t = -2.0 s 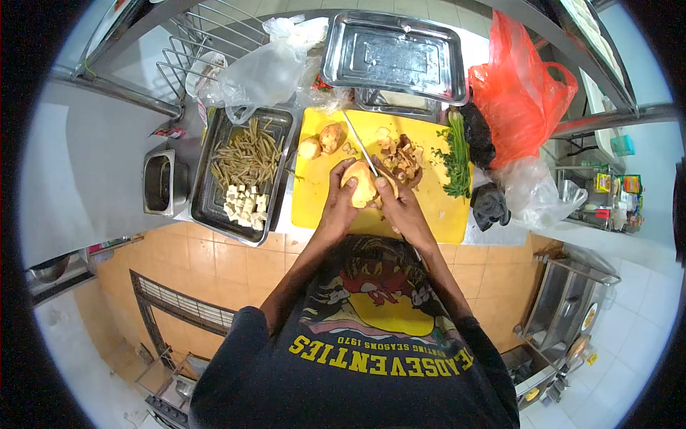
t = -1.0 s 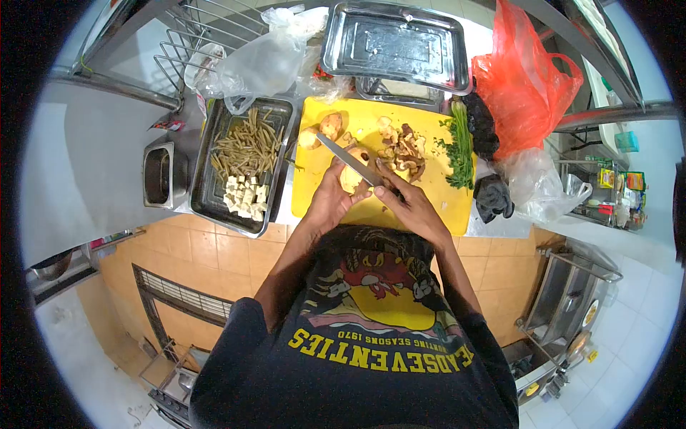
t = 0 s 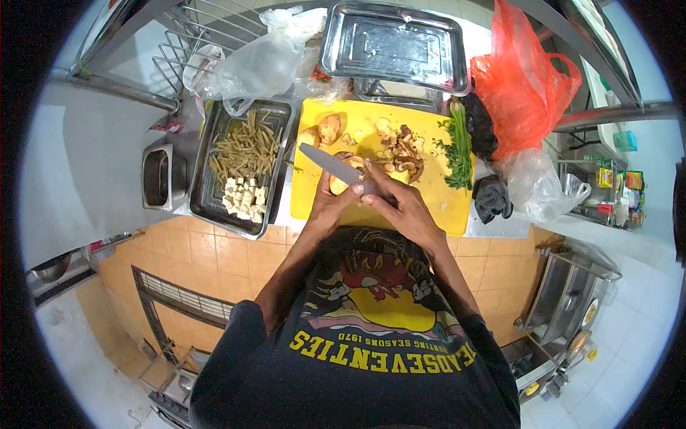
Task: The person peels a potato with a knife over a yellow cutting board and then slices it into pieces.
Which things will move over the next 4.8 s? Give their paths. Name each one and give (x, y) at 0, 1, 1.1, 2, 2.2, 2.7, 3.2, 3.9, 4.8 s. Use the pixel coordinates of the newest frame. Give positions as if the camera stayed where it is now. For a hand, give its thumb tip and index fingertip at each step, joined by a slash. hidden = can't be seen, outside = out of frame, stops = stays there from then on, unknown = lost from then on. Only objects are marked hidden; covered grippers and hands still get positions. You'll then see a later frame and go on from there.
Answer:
steel kitchen knife: (358, 179) (385, 175) (395, 176) (364, 180) (362, 182) (356, 178) (358, 170) (366, 174) (364, 181)
left hand: (360, 185)/(346, 152) (352, 175)/(357, 155) (347, 171)/(356, 155) (352, 182)/(346, 151) (356, 186)/(345, 153) (351, 181)/(339, 154) (352, 180)/(342, 154) (349, 171)/(347, 151) (357, 186)/(347, 151)
right hand: (367, 200)/(371, 161) (393, 171)/(382, 193) (405, 164)/(403, 193) (374, 193)/(376, 164) (371, 196)/(374, 164) (365, 196)/(369, 162) (366, 193)/(368, 164) (378, 187)/(380, 165) (371, 196)/(375, 162)

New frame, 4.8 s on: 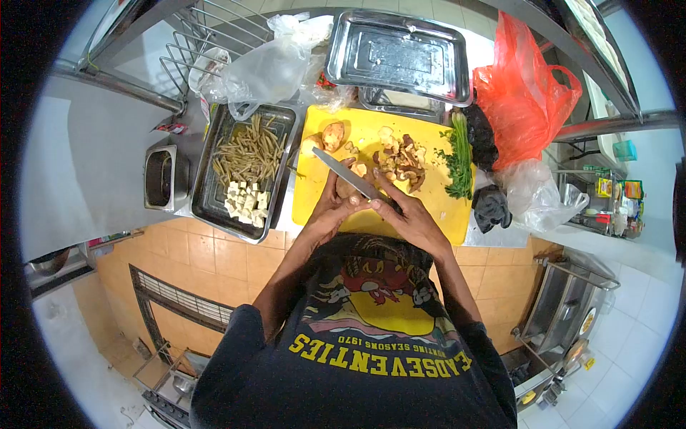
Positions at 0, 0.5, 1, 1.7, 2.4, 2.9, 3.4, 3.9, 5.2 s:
steel kitchen knife: (367, 189) (360, 187) (360, 186) (367, 186) (357, 186) (385, 181) (368, 195) (360, 194) (394, 180)
left hand: (360, 194)/(350, 159) (357, 191)/(345, 162) (361, 192)/(348, 157) (363, 197)/(349, 162) (358, 192)/(346, 164) (354, 180)/(352, 158) (359, 203)/(352, 163) (361, 197)/(347, 164) (351, 182)/(357, 165)
right hand: (374, 204)/(378, 170) (367, 208)/(371, 173) (372, 206)/(374, 171) (374, 204)/(377, 168) (366, 205)/(370, 174) (392, 188)/(393, 172) (378, 210)/(380, 176) (369, 212)/(374, 174) (396, 182)/(395, 172)

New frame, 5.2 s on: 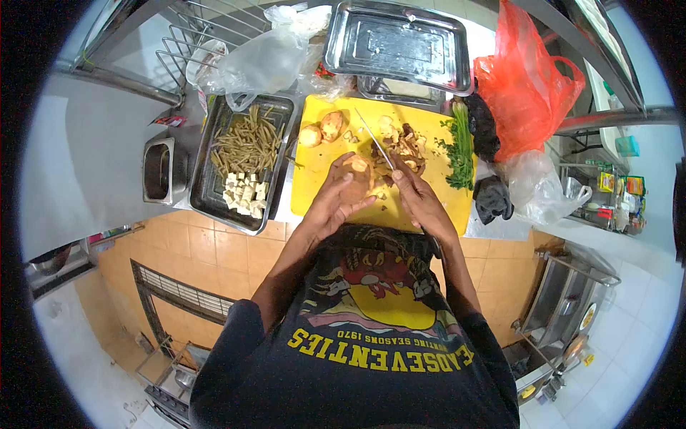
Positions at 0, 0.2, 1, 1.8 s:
steel kitchen knife: (393, 169) (388, 173) (372, 196) (366, 193)
left hand: (350, 171)/(356, 154) (346, 165)/(355, 151) (366, 204)/(357, 152) (369, 199)/(354, 154)
right hand: (395, 171)/(394, 162) (393, 180)/(397, 162) (380, 212)/(380, 164) (378, 211)/(376, 172)

